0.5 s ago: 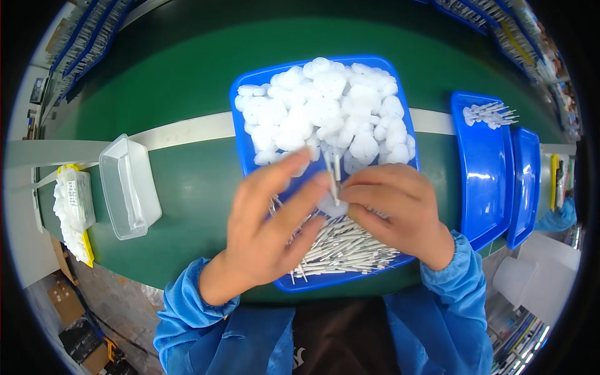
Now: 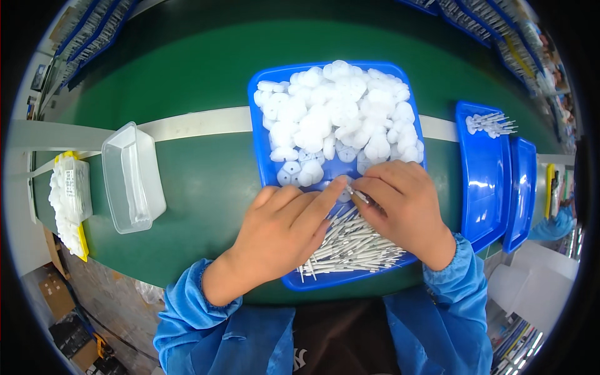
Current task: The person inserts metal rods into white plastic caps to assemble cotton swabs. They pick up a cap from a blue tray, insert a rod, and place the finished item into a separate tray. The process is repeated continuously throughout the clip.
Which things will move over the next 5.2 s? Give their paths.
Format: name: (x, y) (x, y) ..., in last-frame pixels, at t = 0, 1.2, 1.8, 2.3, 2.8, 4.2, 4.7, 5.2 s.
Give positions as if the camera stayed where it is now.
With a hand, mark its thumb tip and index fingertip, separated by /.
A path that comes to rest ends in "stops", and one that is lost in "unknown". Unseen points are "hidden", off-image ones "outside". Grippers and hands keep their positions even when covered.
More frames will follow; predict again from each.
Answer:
white plastic cap with inserted rods: (344, 192) (468, 140) (461, 155) (451, 176) (303, 175) (339, 183) (336, 177) (343, 185)
small bunch of metal rods: (364, 198) hidden hidden hidden hidden (382, 196) (379, 194) (376, 193)
left hand: (317, 223)/(339, 180) (308, 188)/(325, 179) (306, 186)/(322, 177) (341, 217)/(364, 181) (284, 165)/(293, 130) (330, 192)/(345, 155) (324, 188)/(339, 153) (325, 197)/(349, 163)
right hand: (361, 198)/(361, 188) (473, 148)/(474, 142) (469, 142)/(474, 147) (454, 187)/(462, 181) (356, 230)/(352, 222) (365, 198)/(369, 186) (366, 194)/(369, 180) (356, 196)/(360, 190)

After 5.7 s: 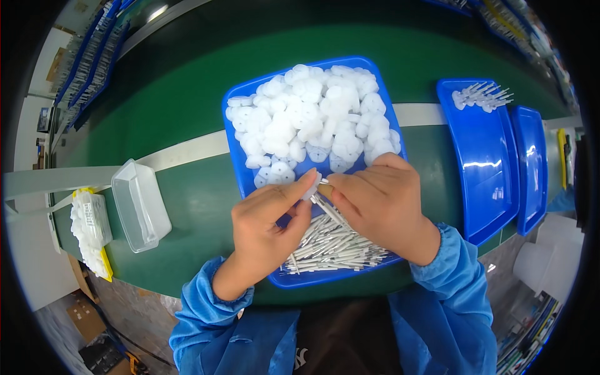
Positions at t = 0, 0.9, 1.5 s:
left hand: (298, 204)/(313, 172) (323, 214)/(321, 169) (325, 214)/(327, 168)
right hand: (331, 191)/(338, 185) (354, 204)/(324, 188) (361, 202)/(337, 184)

